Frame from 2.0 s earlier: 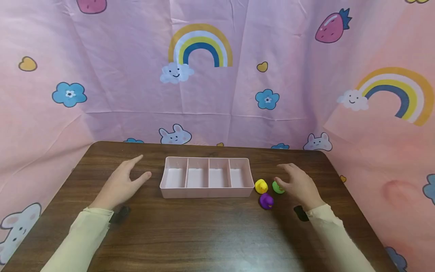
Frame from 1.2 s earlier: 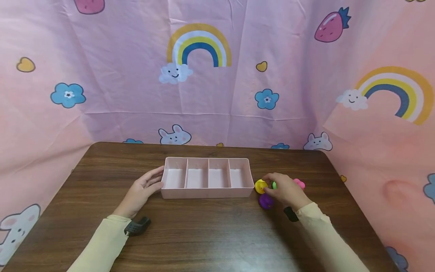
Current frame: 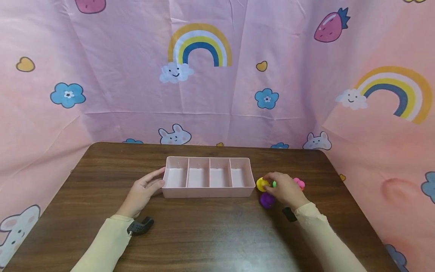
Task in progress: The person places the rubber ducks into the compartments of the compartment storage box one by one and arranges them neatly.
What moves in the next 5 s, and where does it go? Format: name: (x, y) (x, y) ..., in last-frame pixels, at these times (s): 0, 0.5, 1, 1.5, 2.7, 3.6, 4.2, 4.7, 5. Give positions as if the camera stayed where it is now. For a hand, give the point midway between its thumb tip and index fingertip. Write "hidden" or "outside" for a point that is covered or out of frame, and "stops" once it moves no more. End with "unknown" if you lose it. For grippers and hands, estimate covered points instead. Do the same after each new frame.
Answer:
yellow rubber duck: (262, 184) (262, 170) (223, 161) (181, 166) (174, 177) stops
right hand: (256, 184) (256, 171) (219, 163) (176, 165) (168, 174) (261, 167) (275, 186) stops

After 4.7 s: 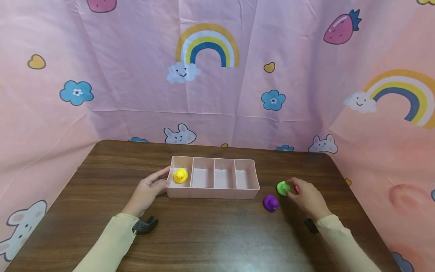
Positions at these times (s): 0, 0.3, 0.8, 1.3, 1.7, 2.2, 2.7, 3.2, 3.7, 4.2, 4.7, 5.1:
green rubber duck: (283, 188) (283, 188) (283, 188) (282, 188) (280, 179) (267, 163) (231, 162) (205, 170) (202, 177) stops
right hand: (278, 189) (279, 189) (278, 189) (277, 188) (275, 180) (263, 165) (226, 163) (198, 171) (195, 176) (194, 177) (195, 174) (221, 165)

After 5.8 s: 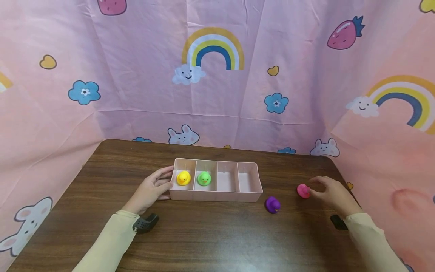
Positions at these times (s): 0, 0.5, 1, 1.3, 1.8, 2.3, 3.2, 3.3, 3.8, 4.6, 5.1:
pink rubber duck: (304, 190) (303, 190) (303, 191) (303, 191) (301, 188) (290, 179) (261, 171) (255, 170) (234, 172) (225, 178) (225, 180)
right hand: (300, 187) (299, 191) (298, 191) (298, 191) (296, 189) (286, 181) (257, 173) (251, 172) (229, 173) (218, 178) (219, 179)

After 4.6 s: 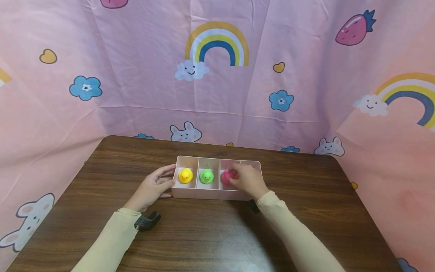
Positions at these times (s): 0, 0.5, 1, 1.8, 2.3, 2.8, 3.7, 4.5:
purple rubber duck: (276, 204) (276, 204) (276, 204) (276, 204) (276, 204) (276, 201) (284, 181) (269, 171)
right hand: (221, 177) (221, 178) (241, 171) (272, 198) (271, 204) (270, 203) (279, 185) (265, 174)

